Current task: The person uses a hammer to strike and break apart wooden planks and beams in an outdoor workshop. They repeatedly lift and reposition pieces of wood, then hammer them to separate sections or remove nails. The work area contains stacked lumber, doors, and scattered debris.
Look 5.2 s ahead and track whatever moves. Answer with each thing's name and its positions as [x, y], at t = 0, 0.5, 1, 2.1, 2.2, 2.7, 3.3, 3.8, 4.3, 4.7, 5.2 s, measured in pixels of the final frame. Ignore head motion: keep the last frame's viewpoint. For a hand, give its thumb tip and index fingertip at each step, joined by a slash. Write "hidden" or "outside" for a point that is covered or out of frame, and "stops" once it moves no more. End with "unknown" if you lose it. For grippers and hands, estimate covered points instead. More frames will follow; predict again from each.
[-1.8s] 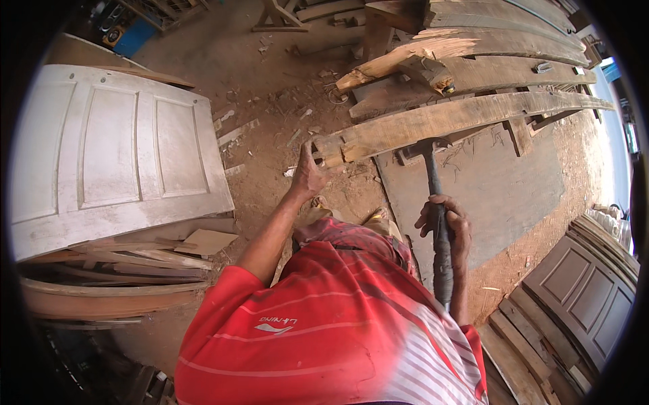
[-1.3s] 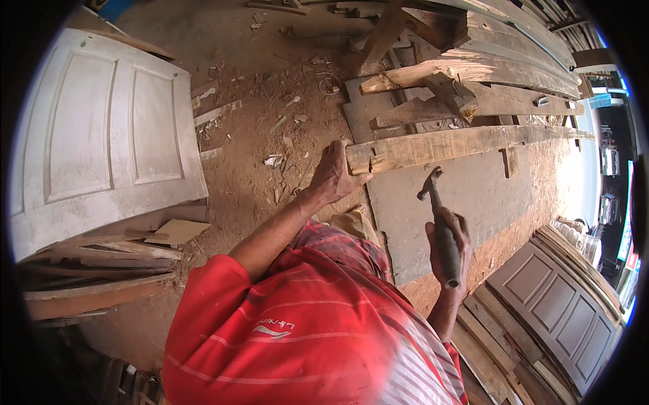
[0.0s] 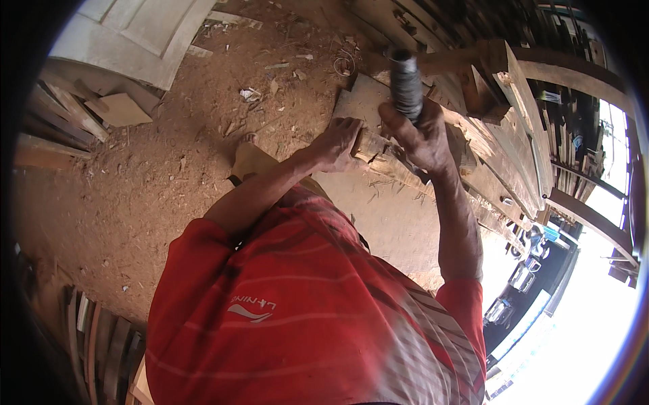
claw hammer with black wrapped handle: [414, 127] [363, 112] [398, 116] [430, 151] [415, 135] [350, 119] [389, 197] [383, 192] [390, 203] [398, 193] [436, 116]
long wooden beam with notched end: [451, 194] [452, 196] [452, 199] [441, 191] [437, 190] [434, 190] [448, 193] [448, 191] [446, 191] [449, 193] [443, 190]
right hand: [379, 112]/[379, 107] [326, 106]/[339, 96] [364, 94]/[373, 89] [408, 143]/[411, 135] [387, 123]/[389, 115] [317, 118]/[330, 107] [365, 218]/[375, 201] [361, 216]/[364, 192] [359, 229]/[362, 211] [362, 211]/[377, 201] [409, 90]/[413, 89]

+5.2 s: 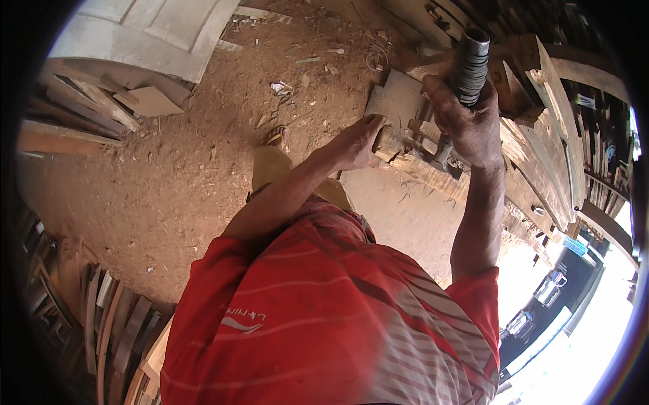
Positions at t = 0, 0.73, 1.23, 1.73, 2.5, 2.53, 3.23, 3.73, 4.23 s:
claw hammer with black wrapped handle: [456, 113] [439, 98] [446, 112] [453, 119] [467, 136] [465, 131] [447, 105] [453, 106] [460, 120]
long wooden beam with notched end: [469, 194] [482, 197] [482, 201] [475, 199] [476, 198] [476, 198] [478, 196] [476, 196] [472, 195]
left hand: [382, 167]/[387, 123] [385, 168]/[385, 118] [379, 162]/[391, 121] [379, 152]/[397, 125] [376, 156]/[387, 128] [376, 157]/[387, 129] [377, 162]/[390, 132] [378, 157]/[399, 127] [375, 162]/[404, 135]
right hand: [426, 83]/[431, 82] [421, 38]/[425, 45] [437, 47]/[440, 57] [439, 59]/[441, 52] [474, 82]/[473, 73] [470, 76]/[469, 69] [436, 36]/[434, 42] [442, 55]/[440, 42] [439, 83]/[457, 74]

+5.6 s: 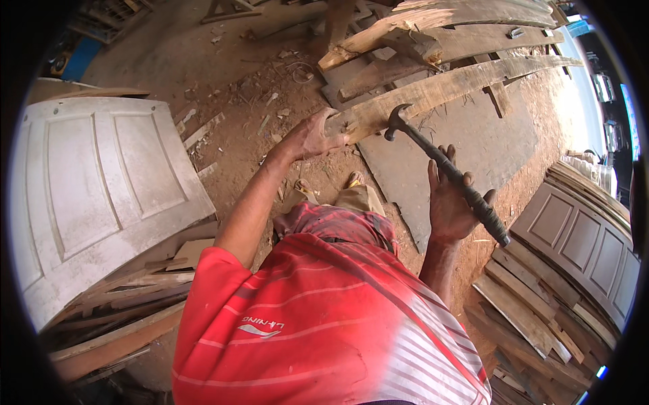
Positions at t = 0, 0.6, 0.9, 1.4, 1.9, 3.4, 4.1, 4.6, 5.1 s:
claw hammer with black wrapped handle: [446, 167] [406, 202] [417, 180] [401, 176] [384, 168] [420, 132] [411, 155] [450, 121] [502, 16]
long wooden beam with notched end: [446, 89] [441, 87] [442, 83] [436, 88] [437, 86] [433, 86] [429, 87] [419, 87] [409, 85]
left hand: [345, 144]/[333, 113] [341, 129]/[335, 115] [329, 122]/[334, 116] [326, 122]/[335, 118] [329, 124]/[338, 120] [331, 126]/[343, 127] [334, 129]/[344, 126] [330, 129]/[341, 127] [331, 131]/[343, 132]
right hand: [496, 190]/[471, 179] [406, 198]/[403, 176] [422, 193]/[403, 181] [402, 171]/[386, 185] [376, 167]/[378, 177] [413, 125]/[428, 128] [408, 163]/[425, 162] [428, 114]/[449, 122] [471, 21]/[474, 43]

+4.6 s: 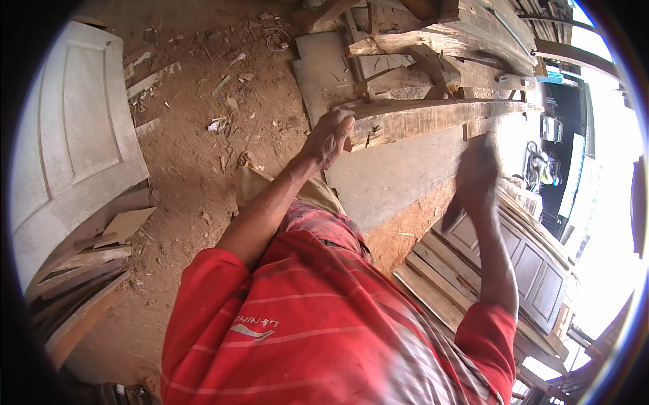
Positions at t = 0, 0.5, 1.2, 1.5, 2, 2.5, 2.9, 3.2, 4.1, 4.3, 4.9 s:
claw hammer with black wrapped handle: [479, 162] [561, 140] [431, 182] [560, 149] [413, 211] [346, 241] [341, 247] [343, 242] [342, 234] [344, 232] [351, 227]
long wooden beam with notched end: [446, 115] [441, 111] [442, 117] [438, 117] [447, 119] [440, 125] [436, 110] [431, 103] [439, 99] [429, 109] [432, 127]
left hand: [351, 119]/[351, 117] [352, 122]/[351, 123] [355, 127]/[355, 121] [352, 129]/[353, 124] [349, 131]/[351, 125] [327, 128]/[318, 133] [323, 121]/[311, 111] [309, 114]/[296, 101] [308, 108]/[295, 94] [300, 134]/[291, 117] [327, 149]/[316, 136]
right hand: [468, 152]/[473, 160] [544, 128]/[533, 135] [436, 173]/[446, 175] [543, 143]/[533, 151] [402, 217]/[408, 225] [345, 251]/[347, 256] [342, 252]/[339, 258] [339, 247]/[336, 252] [344, 237]/[340, 240] [345, 239]/[343, 241] [355, 234]/[353, 235]

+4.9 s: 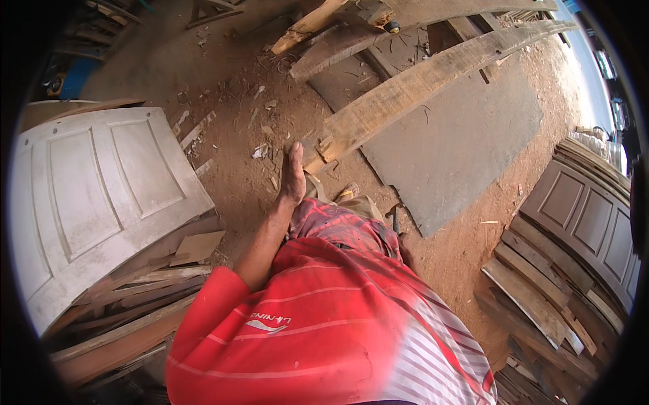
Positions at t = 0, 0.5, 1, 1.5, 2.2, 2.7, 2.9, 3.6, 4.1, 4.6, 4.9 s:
claw hammer with black wrapped handle: [396, 228] [388, 229] [407, 233] [441, 175] [277, 95] [228, 125] [273, 89] [265, 136] [262, 115] [292, 119] [288, 95]
long wooden beam with notched end: [416, 85] [408, 78] [420, 68] [406, 65] [405, 59] [400, 61] [407, 61] [408, 65] [411, 56] [417, 60] [416, 58]
left hand: [296, 152]/[296, 144] [269, 126]/[289, 130] [272, 130]/[267, 128] [275, 121]/[282, 133] [279, 113]/[293, 113] [281, 113]/[296, 114] [282, 115]/[297, 116] [286, 114]/[299, 115] [287, 113]/[298, 116] [288, 117]/[297, 115] [290, 116]/[302, 116]
right hand: [401, 235]/[402, 236] [398, 233]/[399, 233] [407, 236]/[404, 232] [426, 189]/[439, 165] [242, 93]/[263, 79] [200, 147]/[199, 120] [228, 90]/[244, 72] [242, 146]/[245, 126] [249, 132]/[251, 114] [268, 121]/[271, 114] [243, 161]/[241, 143]

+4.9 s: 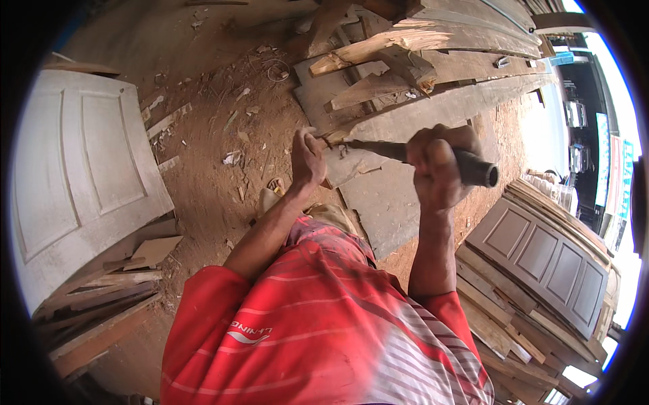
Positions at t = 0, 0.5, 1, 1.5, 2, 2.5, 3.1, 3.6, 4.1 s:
claw hammer with black wrapped handle: [408, 153] [407, 138] [381, 160] [404, 166] [452, 156] [465, 166] [465, 169] [453, 171] [439, 173]
long wooden beam with notched end: [441, 113] [436, 107] [431, 115] [428, 111] [435, 113] [433, 111] [434, 113] [462, 107] [457, 109]
left hand: [308, 134]/[317, 135] [311, 137]/[315, 135] [305, 140]/[312, 139] [301, 137]/[306, 138] [323, 136]/[321, 113] [345, 124]/[341, 113] [338, 125]/[340, 114] [344, 131]/[341, 120] [342, 133]/[343, 116]
right hand: [330, 196]/[342, 181] [402, 133]/[412, 134] [394, 126]/[405, 126] [440, 121]/[439, 127] [503, 165]/[495, 163] [491, 173]/[481, 168] [490, 176]/[477, 172] [481, 188]/[467, 179] [455, 196]/[443, 185]

